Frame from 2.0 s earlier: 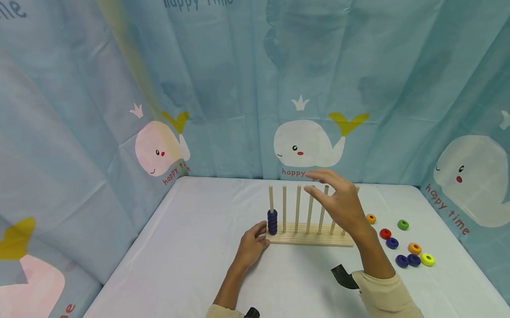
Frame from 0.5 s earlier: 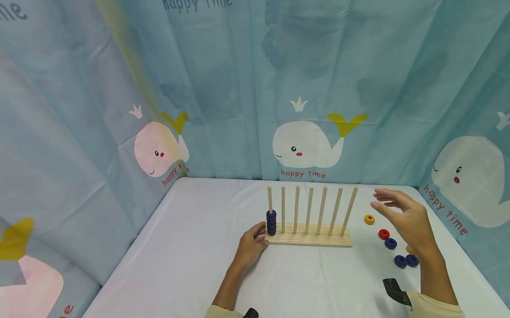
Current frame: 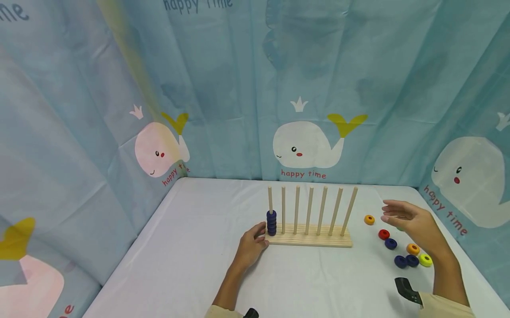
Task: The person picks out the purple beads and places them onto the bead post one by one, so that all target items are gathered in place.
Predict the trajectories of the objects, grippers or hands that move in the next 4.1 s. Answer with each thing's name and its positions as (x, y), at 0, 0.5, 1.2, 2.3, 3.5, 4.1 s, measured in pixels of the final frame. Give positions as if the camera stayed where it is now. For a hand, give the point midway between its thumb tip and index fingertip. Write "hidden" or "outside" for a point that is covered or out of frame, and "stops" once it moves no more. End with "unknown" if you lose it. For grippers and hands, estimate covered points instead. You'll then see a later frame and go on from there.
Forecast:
purple wooden bead: (390, 244) (390, 244) (390, 244) (389, 242) (383, 216) (377, 205)
right hand: (383, 210) (385, 225) (389, 239) (387, 243) (382, 216) (376, 205)

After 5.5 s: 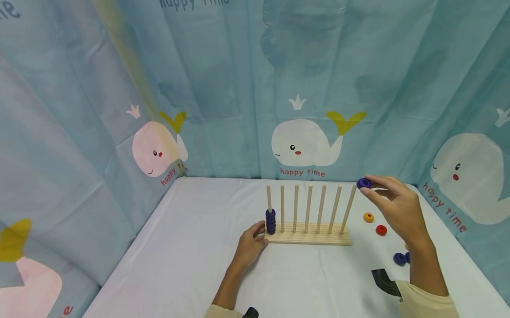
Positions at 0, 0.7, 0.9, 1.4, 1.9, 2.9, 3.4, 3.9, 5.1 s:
purple wooden bead: (363, 184) (336, 181) (326, 182) (308, 182) (292, 184) (272, 187) (270, 184) (270, 208) (270, 208)
right hand: (363, 187) (334, 183) (324, 184) (304, 184) (287, 186) (266, 188) (264, 186) (265, 185) (321, 197)

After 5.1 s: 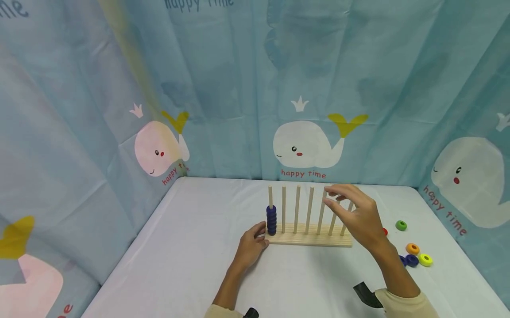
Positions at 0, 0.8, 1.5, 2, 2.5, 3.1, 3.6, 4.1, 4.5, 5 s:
purple wooden bead: (412, 261) (412, 261) (412, 261) (412, 261) (412, 261) (412, 261) (414, 262) (414, 251) (407, 247) (391, 233)
right hand: (323, 198) (359, 222) (392, 235) (406, 242) (408, 252) (409, 260) (407, 265) (408, 253) (401, 248) (386, 233)

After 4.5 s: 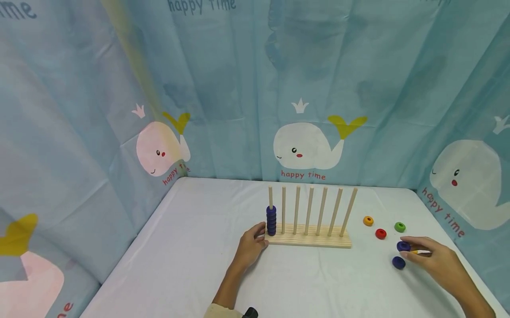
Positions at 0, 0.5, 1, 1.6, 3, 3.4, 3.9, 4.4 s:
purple wooden bead: (404, 246) (389, 232) (371, 213) (352, 200) (304, 180) (292, 179) (279, 182) (273, 185)
right hand: (399, 248) (384, 234) (368, 216) (350, 203) (300, 184) (288, 182) (274, 184) (268, 188)

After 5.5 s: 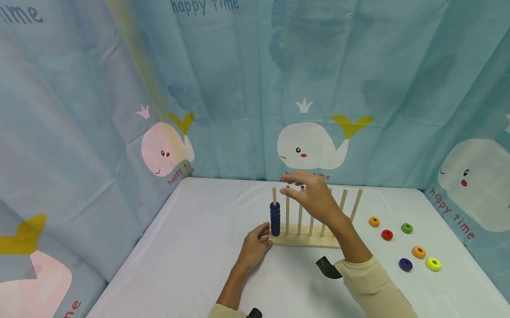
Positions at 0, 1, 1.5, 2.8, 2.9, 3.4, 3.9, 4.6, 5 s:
right hand: (277, 187) (315, 197) (334, 210) (382, 237) (385, 241) (396, 254) (400, 262) (401, 267) (400, 271)

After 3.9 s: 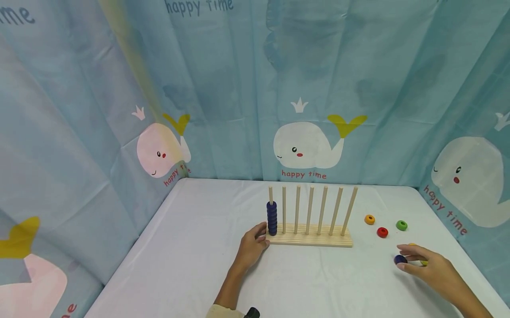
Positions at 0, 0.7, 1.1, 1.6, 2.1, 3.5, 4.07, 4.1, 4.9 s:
purple wooden bead: (400, 261) (400, 261) (400, 262) (397, 255) (390, 244) (356, 212) (340, 201) (338, 200) (310, 187)
right hand: (395, 259) (396, 264) (395, 267) (393, 260) (386, 247) (354, 215) (338, 204) (337, 203) (308, 191)

